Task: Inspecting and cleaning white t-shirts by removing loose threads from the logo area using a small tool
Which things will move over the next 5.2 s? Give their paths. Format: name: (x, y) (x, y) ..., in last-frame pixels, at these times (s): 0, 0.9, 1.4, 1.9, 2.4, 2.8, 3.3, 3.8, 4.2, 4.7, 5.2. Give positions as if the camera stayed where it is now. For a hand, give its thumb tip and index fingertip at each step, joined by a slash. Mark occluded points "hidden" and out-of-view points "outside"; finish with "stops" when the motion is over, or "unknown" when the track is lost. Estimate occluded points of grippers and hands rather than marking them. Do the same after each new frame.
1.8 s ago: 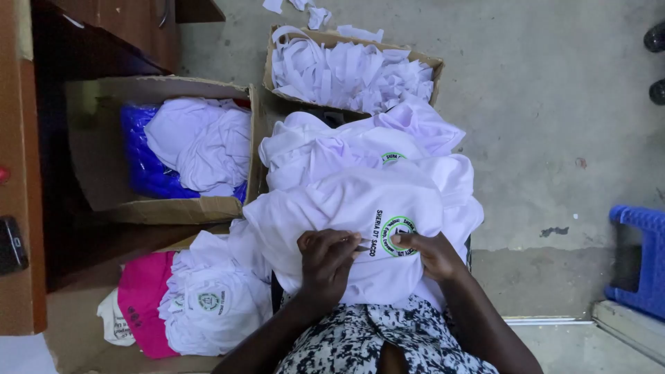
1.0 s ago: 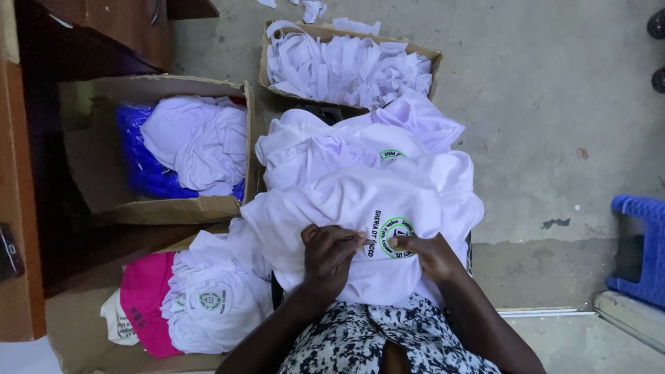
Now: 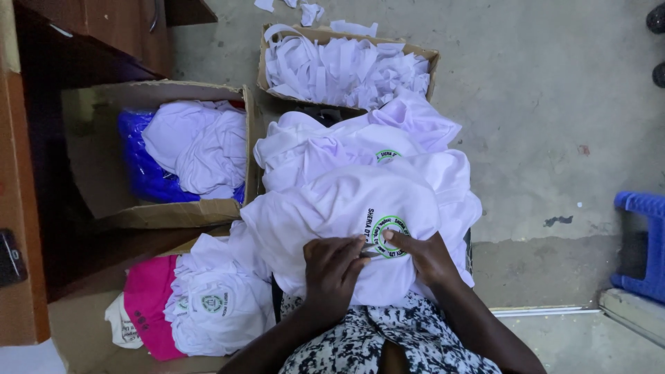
small metal thread snips: (367, 250) (365, 250) (367, 249) (367, 248) (364, 247) (363, 244) (363, 236) (365, 236) (366, 233) (362, 232) (375, 238)
left hand: (368, 258)/(362, 239) (362, 257)/(358, 242) (365, 257)/(359, 242) (365, 253)/(361, 238) (361, 250)/(356, 238) (357, 246)/(358, 238) (361, 242)/(362, 226) (358, 238)/(363, 233) (358, 235)/(364, 230) (359, 236)/(361, 223) (375, 246)/(369, 228)
right hand: (384, 232)/(386, 205) (385, 233)/(385, 207) (386, 233)/(383, 212) (386, 233)/(385, 209) (385, 234)/(384, 207) (384, 235)/(388, 203) (382, 238)/(387, 208) (380, 240)/(383, 211) (383, 241)/(387, 216) (381, 240)/(386, 210) (396, 223)/(397, 196)

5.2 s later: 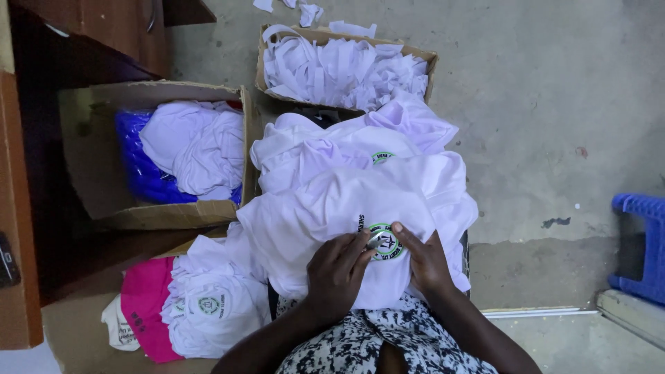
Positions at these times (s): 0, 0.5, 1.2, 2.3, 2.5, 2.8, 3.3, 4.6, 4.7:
right hand: (394, 226)/(395, 198) (396, 225)/(394, 201) (396, 225)/(393, 198) (396, 227)/(393, 207) (400, 229)/(400, 210) (402, 230)/(397, 206) (404, 236)/(400, 221) (402, 230)/(401, 211) (400, 230)/(400, 210)

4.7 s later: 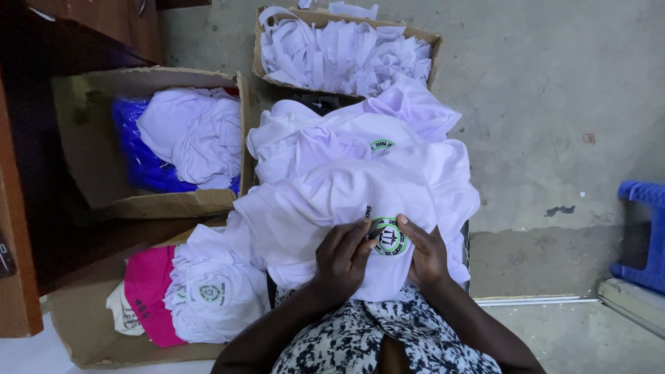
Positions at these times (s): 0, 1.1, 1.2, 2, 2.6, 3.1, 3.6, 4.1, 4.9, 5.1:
small metal thread snips: (374, 234) (349, 226) (318, 214) (376, 236) (378, 233) (374, 230) (375, 231) (375, 233) (376, 225) (378, 223)
left hand: (375, 240)/(370, 220) (362, 221)/(360, 225) (341, 219)/(343, 220) (377, 241)/(374, 220) (385, 241)/(380, 224) (378, 236)/(373, 222) (378, 237)/(376, 222) (379, 239)/(378, 222) (375, 232)/(379, 222) (375, 231)/(381, 222)

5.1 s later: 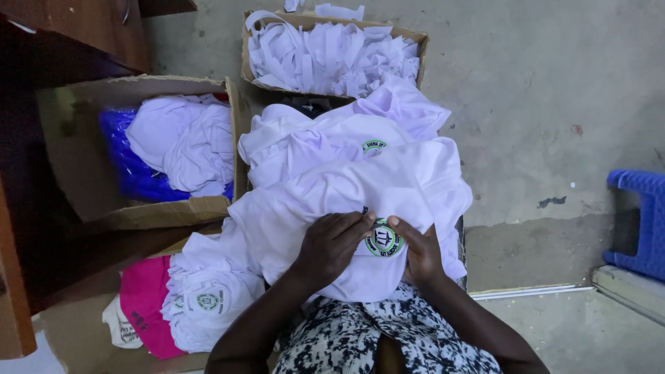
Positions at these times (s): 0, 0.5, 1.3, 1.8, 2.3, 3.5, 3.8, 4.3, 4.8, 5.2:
small metal thread snips: (371, 223) (367, 223) (369, 222) (370, 223) (395, 276) (381, 236) (380, 234) (381, 234) (391, 240) (389, 238)
left hand: (368, 232)/(375, 222) (360, 229)/(368, 223) (360, 230)/(368, 223) (362, 231)/(371, 223) (392, 285)/(398, 268) (380, 242)/(379, 226) (377, 238)/(379, 227) (378, 237)/(378, 226) (388, 244)/(390, 229) (385, 243)/(387, 227)
right hand: (390, 218)/(388, 192) (389, 218)/(385, 195) (389, 219)/(388, 196) (393, 219)/(392, 195) (398, 220)/(393, 217) (392, 215)/(384, 215) (392, 215)/(387, 211) (395, 217)/(388, 213) (402, 208)/(390, 209) (401, 205)/(400, 230)

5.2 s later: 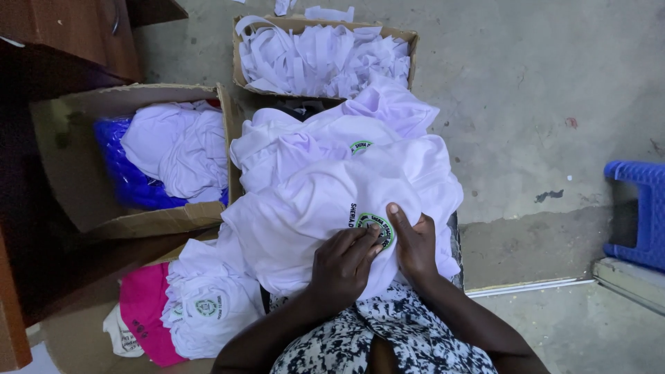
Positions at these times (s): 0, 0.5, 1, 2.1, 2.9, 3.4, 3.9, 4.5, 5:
small metal thread snips: (379, 239) (378, 235) (378, 234) (377, 266) (363, 225) (360, 220) (363, 219) (374, 267) (356, 238)
left hand: (375, 244)/(377, 227) (376, 241)/(380, 229) (378, 240)/(378, 229) (375, 267)/(381, 256) (354, 234)/(364, 222) (354, 228)/(363, 225) (355, 228)/(365, 220) (373, 273)/(380, 256) (351, 244)/(351, 229)
right hand: (390, 205)/(390, 230) (390, 206)/(389, 230) (390, 207)/(405, 240) (376, 193)/(369, 208) (376, 221)/(383, 216) (374, 221)/(382, 218) (375, 223)/(383, 220) (369, 225)/(378, 189) (377, 213)/(373, 192)

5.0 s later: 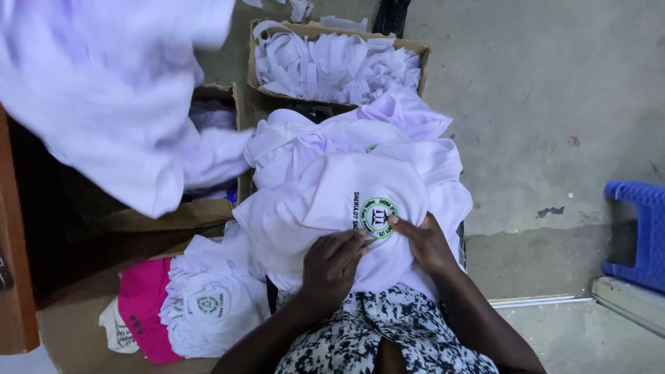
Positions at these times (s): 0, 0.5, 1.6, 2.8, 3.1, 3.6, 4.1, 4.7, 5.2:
left hand: (364, 247)/(364, 233) (364, 246)/(365, 230) (363, 240)/(363, 228) (372, 264)/(365, 243) (370, 263)/(364, 242) (368, 262)/(363, 241) stops

